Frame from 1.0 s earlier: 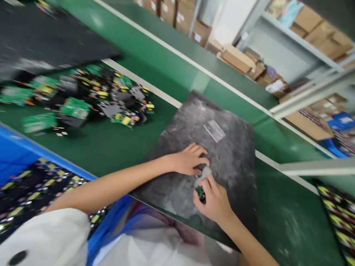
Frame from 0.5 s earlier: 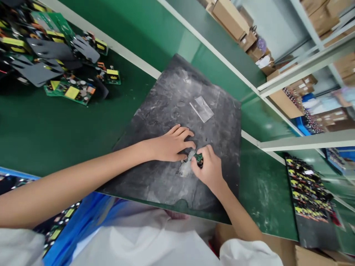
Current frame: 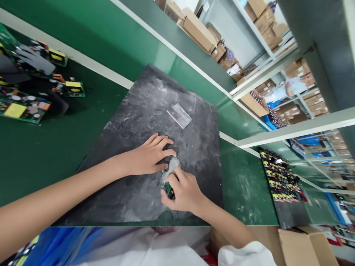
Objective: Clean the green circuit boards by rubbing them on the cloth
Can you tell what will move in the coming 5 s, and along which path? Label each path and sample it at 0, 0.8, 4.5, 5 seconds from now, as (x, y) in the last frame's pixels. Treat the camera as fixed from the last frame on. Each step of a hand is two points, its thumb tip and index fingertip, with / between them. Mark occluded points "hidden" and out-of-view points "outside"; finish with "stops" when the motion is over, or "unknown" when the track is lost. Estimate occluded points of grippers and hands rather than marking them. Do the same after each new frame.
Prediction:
small green circuit board: (169, 191) (179, 176) hidden hidden

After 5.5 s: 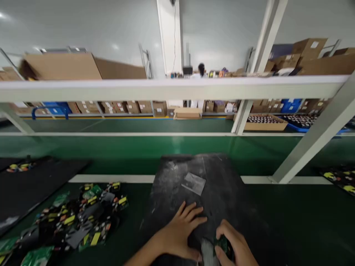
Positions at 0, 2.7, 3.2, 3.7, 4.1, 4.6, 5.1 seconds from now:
left hand: (203, 264)/(210, 217) (202, 261)/(208, 215) (201, 264)/(208, 216) (203, 264)/(209, 217) (210, 261)/(213, 217) (211, 260)/(214, 217) unknown

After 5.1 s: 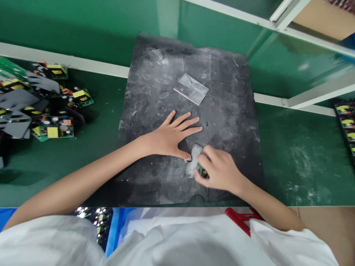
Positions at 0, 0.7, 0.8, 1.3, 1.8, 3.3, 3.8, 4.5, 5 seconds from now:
small green circuit board: (202, 171) (198, 183) (199, 177) (200, 176) (203, 167) (233, 139) (218, 150) (203, 170) (195, 184)
right hand: (197, 168)/(199, 165) (196, 173)/(197, 169) (196, 171)/(197, 167) (195, 171)/(197, 167) (197, 167)/(200, 163) (238, 128)/(231, 135) (210, 153)/(213, 151) (196, 169)/(197, 165) (194, 175)/(195, 171)

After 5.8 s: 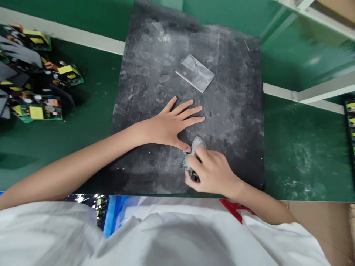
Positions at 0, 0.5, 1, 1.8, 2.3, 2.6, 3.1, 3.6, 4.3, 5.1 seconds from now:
small green circuit board: (194, 174) (202, 156) (192, 173) (194, 173) (197, 169) (194, 178) (201, 159) (194, 171) (200, 161) (194, 172)

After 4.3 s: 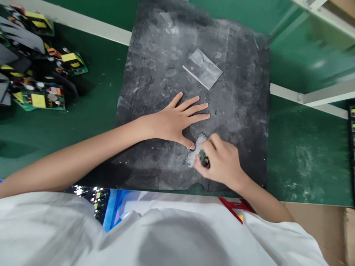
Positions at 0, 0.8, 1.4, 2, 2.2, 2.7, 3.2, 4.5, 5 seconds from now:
small green circuit board: (204, 159) (198, 170) (206, 156) (195, 181) (206, 159) (198, 171) (195, 180) (200, 166) (201, 165)
right hand: (197, 158)/(200, 156) (195, 163)/(197, 159) (197, 158)/(200, 155) (193, 167)/(196, 165) (197, 160)/(200, 157) (195, 165)/(197, 162) (191, 167)/(195, 165) (195, 163)/(198, 159) (194, 162)/(195, 157)

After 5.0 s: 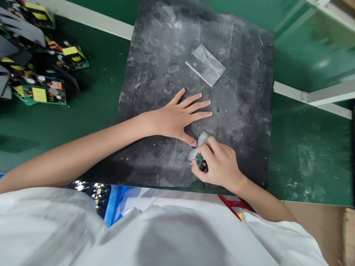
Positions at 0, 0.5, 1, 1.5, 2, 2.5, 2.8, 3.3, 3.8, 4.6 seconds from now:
small green circuit board: (202, 163) (201, 163) (201, 163) (201, 162) (201, 162) (205, 157) (205, 160) (203, 163) (197, 175) (203, 162)
right hand: (196, 159)/(197, 154) (195, 159)/(197, 154) (194, 160)/(196, 153) (195, 160)/(194, 147) (195, 160)/(196, 152) (197, 157)/(202, 154) (197, 158)/(202, 155) (196, 160)/(200, 157) (194, 163)/(198, 160) (199, 156)/(202, 153)

